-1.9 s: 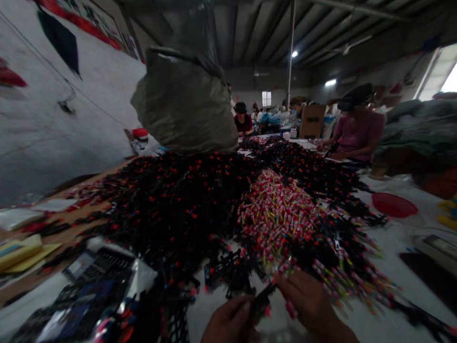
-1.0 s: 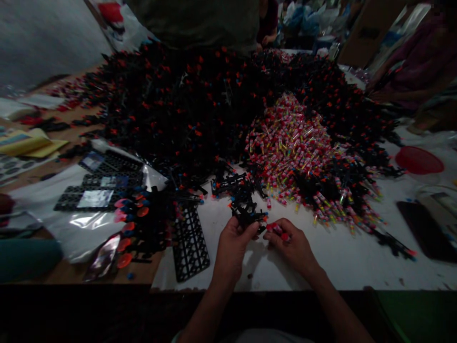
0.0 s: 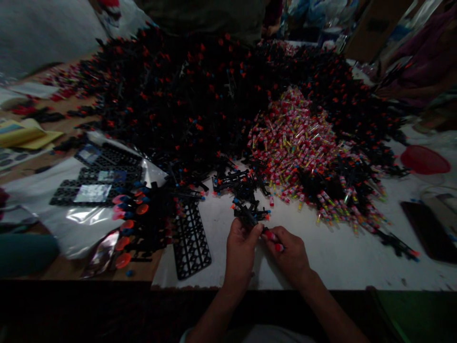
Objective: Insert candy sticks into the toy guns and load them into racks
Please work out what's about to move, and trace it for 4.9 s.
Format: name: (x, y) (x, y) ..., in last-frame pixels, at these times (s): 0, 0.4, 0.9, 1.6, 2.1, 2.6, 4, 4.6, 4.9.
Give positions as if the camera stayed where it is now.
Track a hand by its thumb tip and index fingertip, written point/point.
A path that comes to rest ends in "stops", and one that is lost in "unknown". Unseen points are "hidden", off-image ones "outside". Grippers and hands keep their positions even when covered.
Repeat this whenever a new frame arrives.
black toy gun: (248, 220) (301, 195) (311, 230) stops
black toy gun: (261, 214) (261, 214) (252, 217) (246, 216) (246, 216) (243, 212) (264, 186) (264, 184) hidden
black toy gun: hidden hidden hidden hidden hidden hidden hidden (238, 198) (248, 209)
handful of pink candy sticks: (274, 241) (314, 211) (277, 217) (277, 233) (277, 233) (274, 232) (273, 197) (272, 203) (279, 220)
left hand: (260, 223)/(256, 217) (246, 218)/(246, 202) (244, 223)/(247, 215) (257, 223)/(254, 220) (256, 224)/(253, 223) (255, 222)/(251, 220) (251, 208)/(253, 197) (243, 215)/(242, 203) (260, 216)/(260, 219)
right hand: (269, 236)/(267, 235) (305, 206)/(304, 195) (264, 219)/(265, 219) (268, 232)/(262, 221) (267, 232)/(259, 224) (266, 230)/(259, 222) (272, 203)/(266, 200) (268, 204)/(266, 201) (268, 224)/(267, 220)

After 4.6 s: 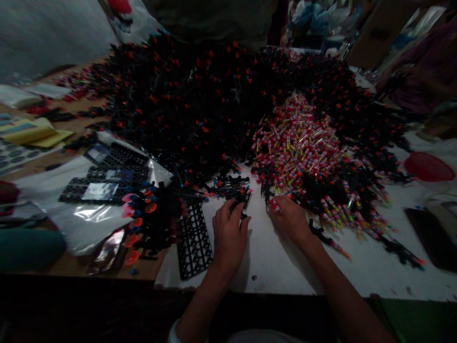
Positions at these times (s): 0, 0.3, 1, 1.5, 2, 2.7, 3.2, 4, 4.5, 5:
black toy gun: (241, 200) (252, 211) (250, 222) (252, 220) (300, 199) hidden hidden hidden hidden hidden
black toy gun: hidden hidden hidden hidden (241, 200) (239, 218) (239, 221) (243, 226) stops
handful of pink candy sticks: (275, 206) (282, 222) (281, 231) (277, 238) (307, 210) (268, 232) (277, 227) (276, 229) (272, 229) (271, 229)
left hand: (247, 217)/(246, 205) (263, 218)/(263, 221) (264, 226)/(260, 226) (270, 227)/(265, 229) (241, 211)/(239, 202) (253, 218)/(249, 210) (248, 220)/(245, 216) (256, 225)/(253, 221) stops
right hand: (271, 206)/(269, 203) (271, 226)/(270, 223) (276, 233)/(270, 225) (271, 237)/(269, 235) (310, 206)/(308, 192) (266, 231)/(258, 222) (281, 233)/(274, 217) (277, 232)/(274, 230) (276, 231)/(268, 227) (275, 232)/(266, 226)

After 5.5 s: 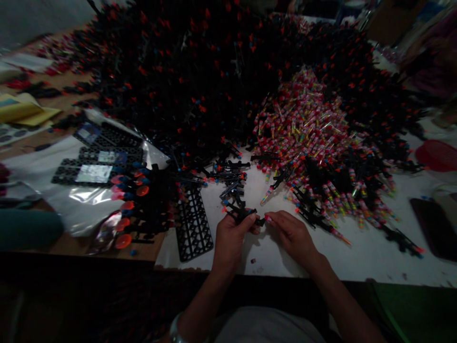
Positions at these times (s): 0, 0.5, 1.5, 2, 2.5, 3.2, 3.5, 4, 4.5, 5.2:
black toy gun: hidden hidden (233, 186) (234, 192) (243, 204) (244, 206) (250, 207) (276, 184) hidden hidden
left hand: (256, 214)/(254, 213) (260, 215)/(257, 212) (235, 194)/(228, 184) (241, 203)/(243, 202) (257, 211)/(254, 210) (258, 214)/(254, 214) (262, 215)/(258, 212) (242, 199)/(240, 186) (235, 198)/(223, 188) (229, 200)/(230, 199)
right hand: (273, 225)/(263, 216) (275, 226)/(265, 216) (328, 197)/(324, 178) (273, 220)/(268, 202) (273, 223)/(271, 219) (271, 228)/(268, 226) (267, 230)/(266, 228) (273, 199)/(273, 186) (261, 176)/(269, 172) (276, 180)/(280, 179)

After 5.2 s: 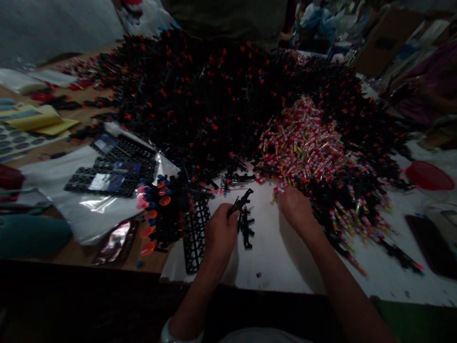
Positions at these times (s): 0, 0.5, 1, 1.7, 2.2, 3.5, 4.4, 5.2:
black toy gun: (240, 203) (247, 209) (261, 216) (247, 218) (248, 218) hidden hidden hidden
black toy gun: (246, 229) (246, 229) (246, 229) (246, 229) (246, 229) (246, 229) (254, 215) (251, 216)
handful of pink candy sticks: (277, 193) (280, 193) (284, 209) (289, 225) (282, 229) (335, 217) (277, 235) (274, 235)
left hand: (237, 212)/(238, 211) (247, 220)/(247, 212) (247, 220)/(257, 213) (263, 220)/(263, 219) (266, 223)/(265, 224) (251, 225)/(240, 219) (266, 225)/(259, 220) (265, 224)/(257, 220)
right hand: (280, 193)/(284, 193) (274, 193)/(274, 196) (281, 207)/(276, 213) (281, 225)/(277, 221) (276, 231)/(272, 224) (321, 213)/(324, 202) (272, 238)/(269, 233) (270, 238)/(267, 230)

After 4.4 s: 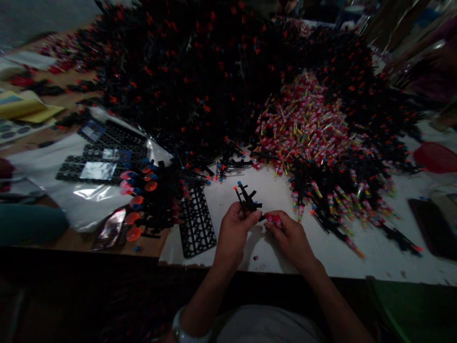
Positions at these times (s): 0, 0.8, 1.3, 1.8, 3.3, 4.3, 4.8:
black toy gun: (248, 201) (245, 202) (305, 190) hidden hidden hidden hidden
black toy gun: hidden hidden hidden (243, 183) (242, 204) (249, 203) (264, 213)
handful of pink candy sticks: (274, 221) (270, 220) (326, 201) (276, 175) (278, 208) (274, 214) (287, 217)
left hand: (261, 211)/(255, 206) (260, 210)/(253, 206) (259, 189)/(259, 181) (242, 196)/(245, 188) (258, 205)/(258, 208) (263, 205)/(264, 209) (238, 189)/(243, 195)
right hand: (268, 223)/(266, 219) (266, 224)/(263, 216) (308, 199)/(313, 189) (278, 190)/(270, 180) (271, 213)/(268, 205) (266, 217)/(267, 215) (277, 222)/(284, 224)

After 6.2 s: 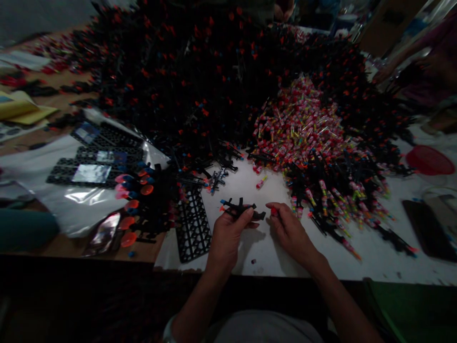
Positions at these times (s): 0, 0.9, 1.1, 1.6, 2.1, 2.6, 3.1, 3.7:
black rack loaded with toy guns: (151, 205) (151, 205) (151, 205) (151, 205) (162, 235) (234, 190) (244, 187) (242, 184)
black toy gun: (242, 211) (242, 209) (244, 209) (247, 210) (230, 168) (292, 193) (271, 202) (293, 202)
handful of pink candy sticks: (274, 212) (265, 219) hidden hidden hidden hidden hidden hidden
left hand: (252, 210)/(253, 208) (254, 211)/(253, 210) (255, 209)/(254, 208) (169, 243)/(137, 239) (184, 249)/(177, 237) (240, 220)/(233, 207) (241, 216)/(243, 203) (239, 212)/(239, 201)
right hand: (273, 218)/(267, 207) (265, 227)/(262, 203) (261, 225)/(266, 200) (263, 215)/(262, 213) (208, 170)/(204, 173) (263, 204)/(261, 200) (251, 214)/(249, 210) (271, 207)/(270, 203)

